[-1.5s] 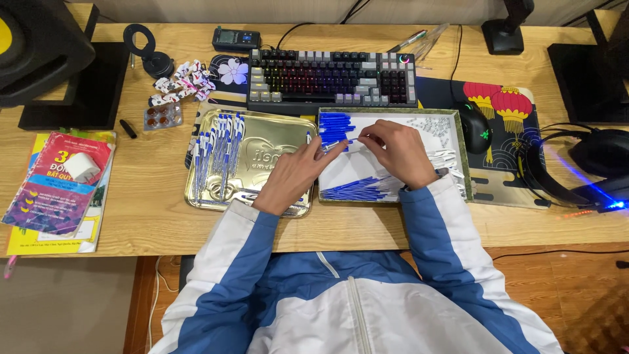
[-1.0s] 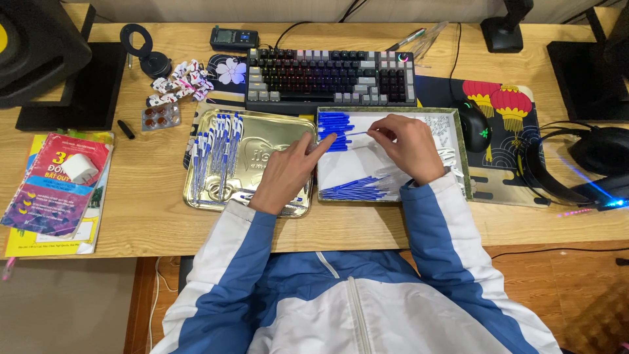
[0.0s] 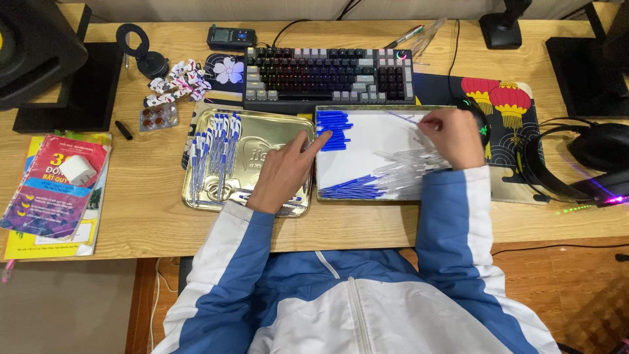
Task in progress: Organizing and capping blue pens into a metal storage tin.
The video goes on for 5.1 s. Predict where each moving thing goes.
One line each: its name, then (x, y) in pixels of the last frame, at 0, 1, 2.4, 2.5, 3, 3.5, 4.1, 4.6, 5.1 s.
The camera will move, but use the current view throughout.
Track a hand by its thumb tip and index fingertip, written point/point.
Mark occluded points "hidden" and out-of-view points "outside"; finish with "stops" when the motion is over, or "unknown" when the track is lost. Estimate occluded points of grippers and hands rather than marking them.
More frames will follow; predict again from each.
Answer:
clear pen barrel with white clip: hidden hidden (332, 153) (332, 154) (335, 157) (331, 157) (331, 154) (339, 164) (338, 166)
thin blue ink refill: (403, 118) (399, 132) hidden hidden hidden hidden hidden hidden hidden
left hand: (307, 154)/(329, 133) (307, 156)/(328, 135) (320, 160)/(334, 156) (322, 159)/(334, 156) (328, 160)/(334, 163) (325, 157)/(334, 159) (326, 158)/(335, 157) (332, 162)/(347, 148) (338, 168)/(347, 146)
right hand: (422, 127)/(423, 122) (423, 141)/(419, 133) (346, 161)/(336, 148) (344, 165)/(335, 156) (341, 166)/(333, 161) (363, 147)/(358, 145) (435, 113)/(436, 103) (360, 156)/(352, 141) (342, 166)/(337, 163)

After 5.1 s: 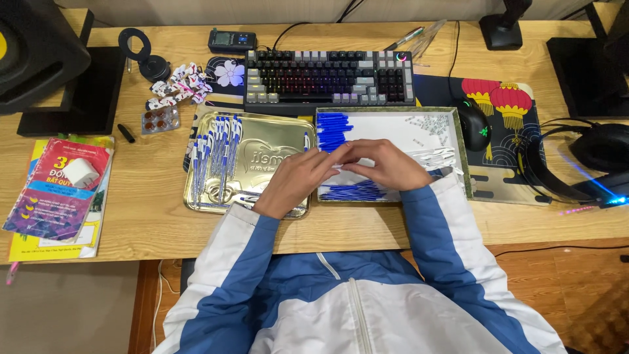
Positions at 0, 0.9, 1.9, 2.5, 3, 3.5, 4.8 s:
clear pen barrel with white clip: (339, 167) (415, 146) (403, 155) hidden hidden hidden hidden
left hand: (339, 170)/(348, 148) (327, 158)/(339, 135) (321, 157)/(338, 133) (320, 158)/(333, 147) (318, 157)/(330, 149) (317, 157)/(328, 151) (305, 148)/(312, 131)
right hand: (343, 167)/(338, 164) (424, 135)/(414, 131) (415, 164)/(410, 158) (404, 151)/(396, 141) (401, 160)/(394, 148) (403, 151)/(403, 150) (378, 143)/(374, 145)

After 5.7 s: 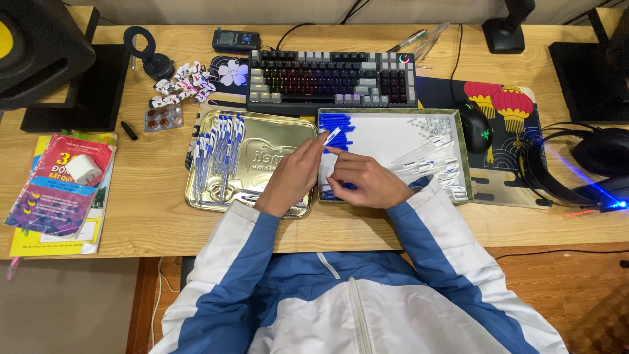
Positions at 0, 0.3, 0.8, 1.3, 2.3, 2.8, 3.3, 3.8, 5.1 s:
clear pen barrel with white clip: (330, 138) (333, 139) (335, 137) (337, 154) (325, 132) (328, 134) (342, 144) (342, 150) (333, 141)
left hand: (319, 155)/(332, 133) (320, 161)/(334, 136) (317, 160)/(337, 131) (331, 162)/(345, 149) (316, 146)/(327, 126) (319, 153)/(328, 131) (328, 159)/(343, 141) (328, 160)/(344, 147) (320, 150)/(333, 141)
right hand: (325, 180)/(337, 188) (323, 183)/(337, 190) (340, 154)/(347, 178) (346, 143)/(346, 174) (329, 172)/(338, 181) (315, 178)/(332, 186) (354, 144)/(360, 166) (364, 130)/(366, 160) (340, 168)/(335, 163)

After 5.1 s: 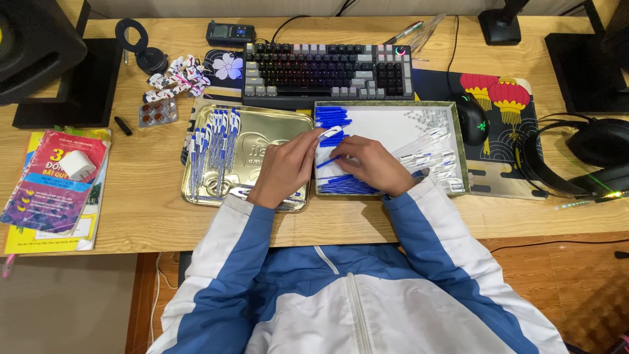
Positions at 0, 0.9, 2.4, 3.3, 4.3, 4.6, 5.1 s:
clear pen barrel with white clip: (329, 133) (328, 133) (334, 147) (335, 142) hidden hidden hidden
thin blue ink refill: hidden hidden hidden (362, 133) (346, 178) hidden hidden
left hand: (316, 142)/(329, 133) (313, 142)/(326, 128) (319, 148)/(328, 146) (318, 154)/(336, 139) (316, 152)/(335, 138) stops
right hand: (336, 161)/(332, 155) (331, 171)/(329, 169) (346, 150)/(336, 140) (383, 120)/(379, 133) (342, 186)/(336, 179) (344, 177)/(338, 173) (383, 130)/(377, 143)

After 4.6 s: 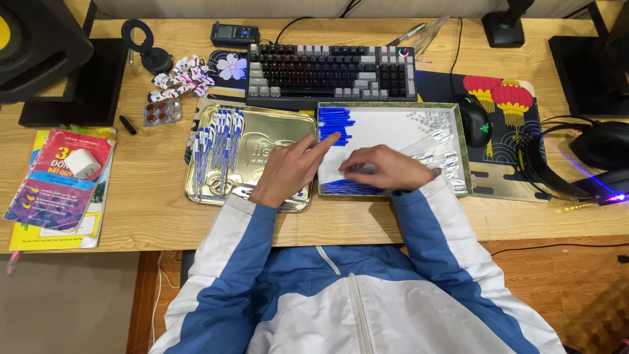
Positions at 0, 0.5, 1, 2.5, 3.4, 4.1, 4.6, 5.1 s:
clear pen barrel with white clip: hidden hidden hidden (335, 156) (337, 148) (337, 167) (425, 147) (430, 155)
left hand: (321, 152)/(338, 137) (325, 148)/(337, 134) (325, 149)/(335, 136) (329, 157)/(331, 160) (333, 157)/(335, 150) (341, 171)/(338, 160) (333, 157)/(338, 144) (326, 154)/(332, 146)
right hand: (347, 178)/(342, 173) (387, 132)/(381, 145) (403, 142)/(397, 150) (340, 166)/(332, 153) (414, 116)/(419, 90) (343, 165)/(337, 162) (435, 146)/(427, 140) (438, 150)/(439, 154)

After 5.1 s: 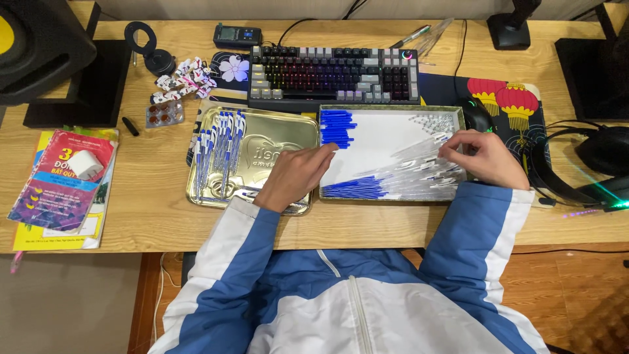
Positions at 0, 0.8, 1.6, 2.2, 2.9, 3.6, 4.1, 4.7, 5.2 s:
left hand: (328, 157)/(333, 149) (324, 157)/(332, 155) (318, 149)/(324, 147) (297, 144)/(291, 139) (256, 143)/(248, 125) (257, 144)/(250, 127) stops
right hand: (441, 153)/(443, 158) (424, 141)/(427, 156) (335, 189)/(337, 182) (337, 184)/(341, 185) (343, 177)/(346, 175) (367, 176)/(369, 175) (351, 182)/(352, 176) (377, 167)/(377, 163) (399, 164)/(396, 159)

